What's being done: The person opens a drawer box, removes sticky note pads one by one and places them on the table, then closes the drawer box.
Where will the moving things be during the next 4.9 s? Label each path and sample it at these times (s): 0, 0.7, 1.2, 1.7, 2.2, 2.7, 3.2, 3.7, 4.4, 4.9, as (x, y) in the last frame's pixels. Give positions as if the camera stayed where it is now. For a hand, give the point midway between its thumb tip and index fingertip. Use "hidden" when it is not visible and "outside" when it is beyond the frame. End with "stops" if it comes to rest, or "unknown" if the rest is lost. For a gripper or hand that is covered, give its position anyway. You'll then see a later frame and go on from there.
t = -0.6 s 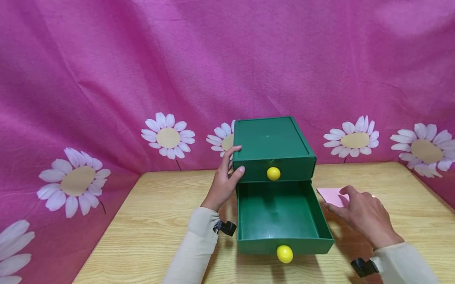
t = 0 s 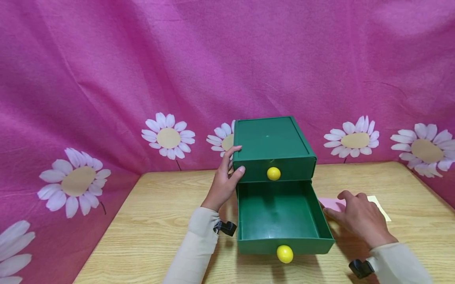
right hand: (331, 202) (327, 210) (325, 214) (326, 220) (327, 217) (329, 215) (330, 214) (333, 213) stops

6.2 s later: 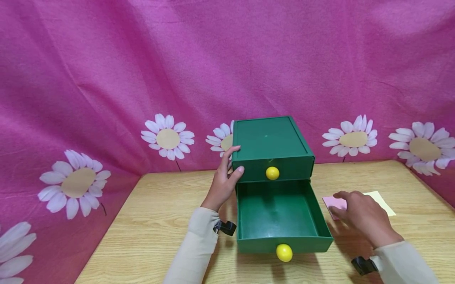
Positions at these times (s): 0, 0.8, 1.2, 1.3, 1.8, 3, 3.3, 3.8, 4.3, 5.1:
right hand: (331, 201) (324, 195) (320, 195) (318, 196) (307, 208) (284, 249) (283, 259) (282, 260) (283, 258) (280, 247)

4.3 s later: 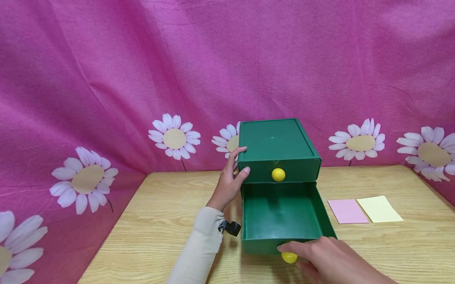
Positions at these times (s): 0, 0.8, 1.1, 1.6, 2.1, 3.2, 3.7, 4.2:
green drawer with yellow knob: (285, 222) (284, 216) (284, 214) (283, 209) (282, 206) (281, 199) (280, 196) (279, 195)
right hand: (288, 259) (286, 249) (284, 242) (281, 230) (280, 224) (277, 211) (277, 207) (275, 202)

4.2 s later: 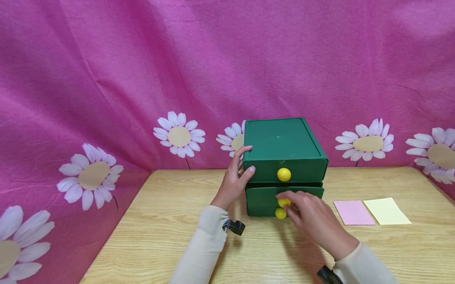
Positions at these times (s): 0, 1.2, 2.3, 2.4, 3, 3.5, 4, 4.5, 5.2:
right hand: (280, 202) (279, 197) (279, 196) (279, 196) (280, 196) (285, 195) (288, 204) (284, 210) (280, 211)

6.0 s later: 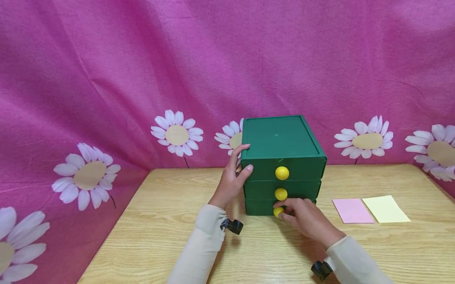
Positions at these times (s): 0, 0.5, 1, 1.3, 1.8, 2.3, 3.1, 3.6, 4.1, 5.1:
green drawer with yellow knob: (281, 207) (281, 208) (280, 208) (280, 210) (281, 212) (282, 215) (283, 220) (284, 222) (285, 225) (285, 232)
right hand: (277, 210) (277, 211) (277, 214) (278, 216) (278, 220) (280, 228) (281, 240) (283, 248) (284, 251) (284, 264)

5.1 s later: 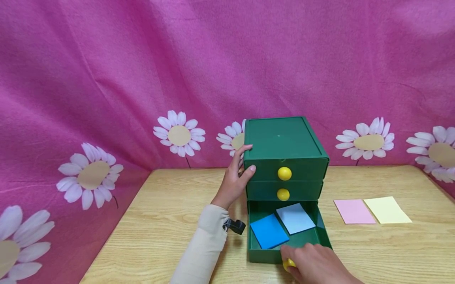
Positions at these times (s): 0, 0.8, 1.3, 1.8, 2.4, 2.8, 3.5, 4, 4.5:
right hand: (286, 265) (290, 265) (297, 238) (293, 226) (291, 222) (293, 223) (290, 224) (290, 223) (289, 217)

